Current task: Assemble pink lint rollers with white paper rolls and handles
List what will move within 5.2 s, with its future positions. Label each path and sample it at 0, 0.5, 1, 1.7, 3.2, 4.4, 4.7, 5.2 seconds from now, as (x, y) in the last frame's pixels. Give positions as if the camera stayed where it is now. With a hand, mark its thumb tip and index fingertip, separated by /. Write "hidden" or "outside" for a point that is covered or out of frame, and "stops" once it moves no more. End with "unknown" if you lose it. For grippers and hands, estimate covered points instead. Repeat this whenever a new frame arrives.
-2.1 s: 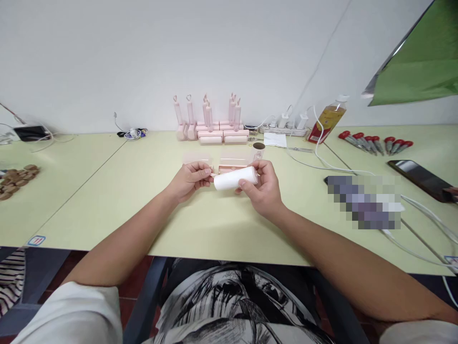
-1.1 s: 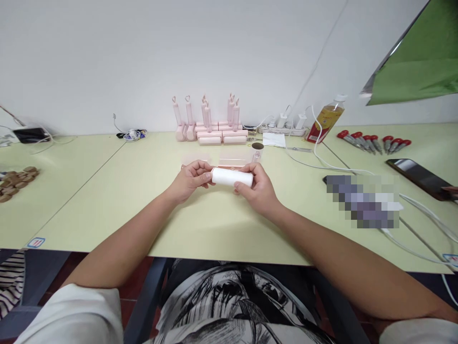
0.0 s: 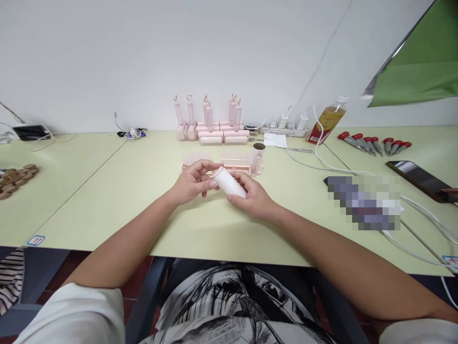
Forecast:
white paper roll: (230, 183) (232, 187) (234, 191) (258, 169) (252, 170) (228, 198) (229, 201) (231, 204)
pink roller frame: (188, 168) (188, 168) (188, 168) (198, 170) (203, 173) (219, 209) (220, 211) (222, 214)
left hand: (218, 183)/(218, 169) (224, 193)/(230, 172) (203, 166)/(202, 162) (188, 163)/(187, 165) (188, 163)/(186, 166) (223, 176)/(217, 182) (224, 179)/(213, 192) (225, 181)/(214, 194)
right hand: (228, 197)/(225, 175) (227, 197)/(225, 173) (230, 196)/(229, 168) (255, 163)/(266, 152) (255, 160)/(258, 157) (221, 197)/(223, 181) (224, 209)/(221, 185) (229, 215)/(220, 187)

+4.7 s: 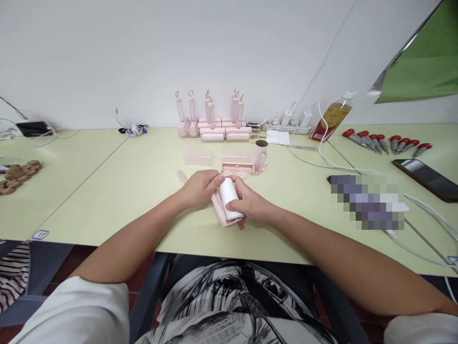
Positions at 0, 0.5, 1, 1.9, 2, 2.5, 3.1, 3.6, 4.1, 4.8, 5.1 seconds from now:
white paper roll: (230, 198) (232, 202) (231, 204) (215, 186) (214, 184) (207, 177) stops
pink roller frame: (221, 208) (223, 211) (223, 214) (210, 193) (208, 190) (210, 194) stops
clear pink handle: (182, 177) (182, 177) (182, 177) (183, 179) (184, 180) (184, 181) (211, 191) (213, 193) (216, 198) (219, 194) (222, 187)
pink handle cap with loop: (241, 183) (241, 183) (241, 183) (241, 183) (241, 183) (243, 179) (231, 188) (229, 193) (231, 199) (233, 193) (237, 186)
left hand: (225, 176)/(214, 189) (227, 178)/(215, 191) (229, 191)/(228, 189) (212, 171)/(205, 178) (204, 164)/(201, 173) (180, 178)/(191, 171) (207, 199)/(204, 196) (219, 198)/(217, 197) (225, 206)/(223, 207) (228, 200)/(225, 200) (227, 194)/(227, 185)
right hand: (226, 207)/(222, 182) (231, 213)/(221, 185) (231, 215)/(216, 179) (238, 184)/(234, 174) (237, 184)/(235, 182) (237, 178)/(240, 181) (229, 190)/(232, 190) (227, 195)/(230, 202) (230, 202)/(238, 209) (230, 195)/(245, 201) (231, 185)/(244, 197)

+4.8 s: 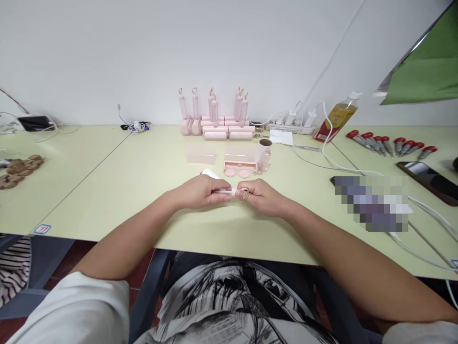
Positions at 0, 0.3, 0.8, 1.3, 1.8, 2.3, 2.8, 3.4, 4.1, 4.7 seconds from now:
white paper roll: (210, 175) (210, 175) (210, 175) (220, 187) (201, 172) (205, 172) (207, 174) (214, 176) (210, 178) (218, 166)
pink roller frame: (214, 192) (214, 192) (214, 192) (215, 195) (207, 179) (212, 177) (214, 181) (221, 184) (219, 183) (225, 173)
clear pink handle: (223, 192) (225, 185) (229, 172) (232, 181) (233, 182) (226, 185) (226, 188) (232, 191) (231, 190) (236, 181)
pink handle cap with loop: (239, 191) (241, 184) (248, 174) hidden hidden hidden hidden hidden hidden hidden
clear roller cover: (201, 157) (201, 157) (201, 157) (201, 157) (201, 157) (201, 157) (201, 157) (201, 157) (201, 156) (211, 161)
left hand: (231, 199)/(227, 199) (230, 192)/(230, 184) (212, 173)/(214, 165) (220, 205)/(228, 178) (215, 176)/(212, 172) (217, 168)/(215, 165) (221, 172)/(217, 168) (227, 176)/(223, 169) (200, 163)/(195, 149) (209, 159)/(207, 164)
right hand: (233, 193)/(248, 201) (234, 183)/(247, 197) (243, 171)/(247, 182) (236, 190)/(239, 190) (235, 193)/(235, 186) (232, 191)/(230, 196) (232, 191)/(228, 195) (232, 190)/(235, 199) (231, 190)/(233, 199) (235, 183)/(237, 191)

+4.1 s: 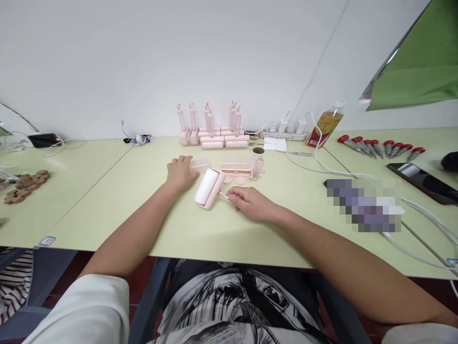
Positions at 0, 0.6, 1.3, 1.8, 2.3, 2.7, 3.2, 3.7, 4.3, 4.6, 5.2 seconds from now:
white paper roll: (206, 186) (212, 175) (220, 169) (201, 162) (186, 153) (189, 145) stops
pink roller frame: (215, 190) (219, 181) (228, 173) (200, 157) (185, 149) (189, 141) stops
clear pink handle: (225, 197) (230, 188) (237, 195) (192, 143) (178, 134) (183, 125) stops
pink handle cap with loop: hidden hidden (250, 211) (184, 127) (173, 121) (180, 113) stops
clear roller cover: (198, 165) (206, 170) (218, 169) (204, 166) (188, 155) (190, 148) stops
white paper roll: (257, 161) (257, 161) (257, 161) (257, 161) (257, 161) (257, 161) (257, 161) (256, 160) (226, 171) (229, 187) (222, 185)
left hand: (199, 172)/(193, 159) (206, 168)/(204, 172) (223, 200)/(227, 170) (196, 172)/(197, 160) (182, 159)/(183, 150) (189, 148)/(179, 134) (220, 153)/(222, 149) (251, 159)/(255, 155) (227, 156)/(218, 149) (233, 187)/(225, 167) (230, 182)/(226, 174)
right hand: (228, 197)/(230, 205) (231, 190)/(234, 198) (229, 186)/(232, 193) (225, 203)/(221, 199) (221, 213)/(217, 206) (221, 213)/(218, 205) (258, 165)/(261, 160) (265, 174)/(263, 163) (241, 193)/(234, 190) (239, 192)/(237, 193) (235, 195)/(239, 197)

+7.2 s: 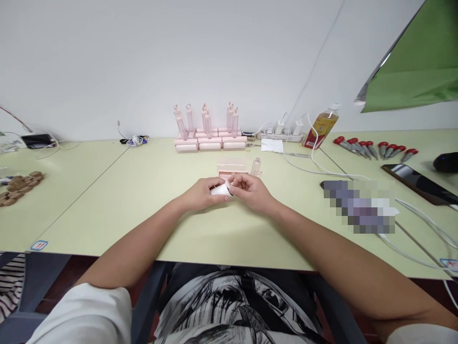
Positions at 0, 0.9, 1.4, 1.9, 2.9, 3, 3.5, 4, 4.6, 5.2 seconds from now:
white paper roll: (220, 190) (219, 184) (205, 180) (207, 177) (223, 186) (223, 184) (224, 188) (223, 184) (213, 178) (209, 179)
left hand: (231, 198)/(231, 193) (229, 190)/(227, 181) (214, 168)/(210, 162) (205, 162)/(196, 165) (220, 196)/(218, 181) (220, 195)/(217, 180) (228, 200)/(231, 185) (230, 194)/(230, 181) (221, 182)/(216, 161) (217, 176)/(212, 163)
right hand: (230, 189)/(237, 191) (239, 185)/(243, 169) (228, 196)/(220, 182) (231, 198)/(230, 196) (236, 180)/(242, 181) (237, 179)/(243, 180) (232, 185)/(237, 183) (235, 185)/(243, 163) (240, 186)/(238, 176) (243, 186)/(243, 174)

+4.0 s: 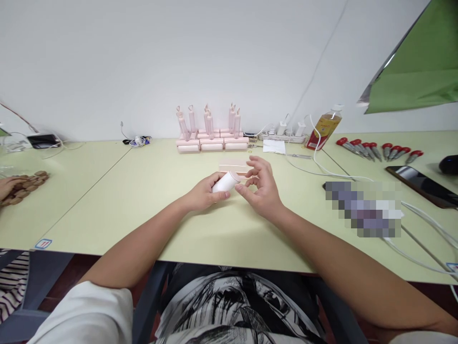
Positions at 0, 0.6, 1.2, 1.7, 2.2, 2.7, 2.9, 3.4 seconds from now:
white paper roll: (224, 184) (214, 178) (211, 179) (207, 181) (203, 174) (214, 185) (217, 190) (224, 198)
pink roller frame: (239, 175) (239, 175) (239, 175) (233, 175) (223, 200) (223, 202) (230, 208) (233, 209)
left hand: (231, 194)/(231, 182) (223, 183)/(218, 161) (219, 177)/(214, 164) (218, 180)/(214, 167) (206, 168)/(206, 160) (223, 181)/(218, 172) (227, 186)/(223, 177) (235, 190)/(231, 184)
right hand: (237, 186)/(245, 164) (241, 187)/(239, 176) (245, 186)/(245, 175) (241, 191)/(242, 181) (241, 196)/(238, 194) (237, 198)/(236, 196) (237, 196)/(243, 198) (230, 182)/(237, 196)

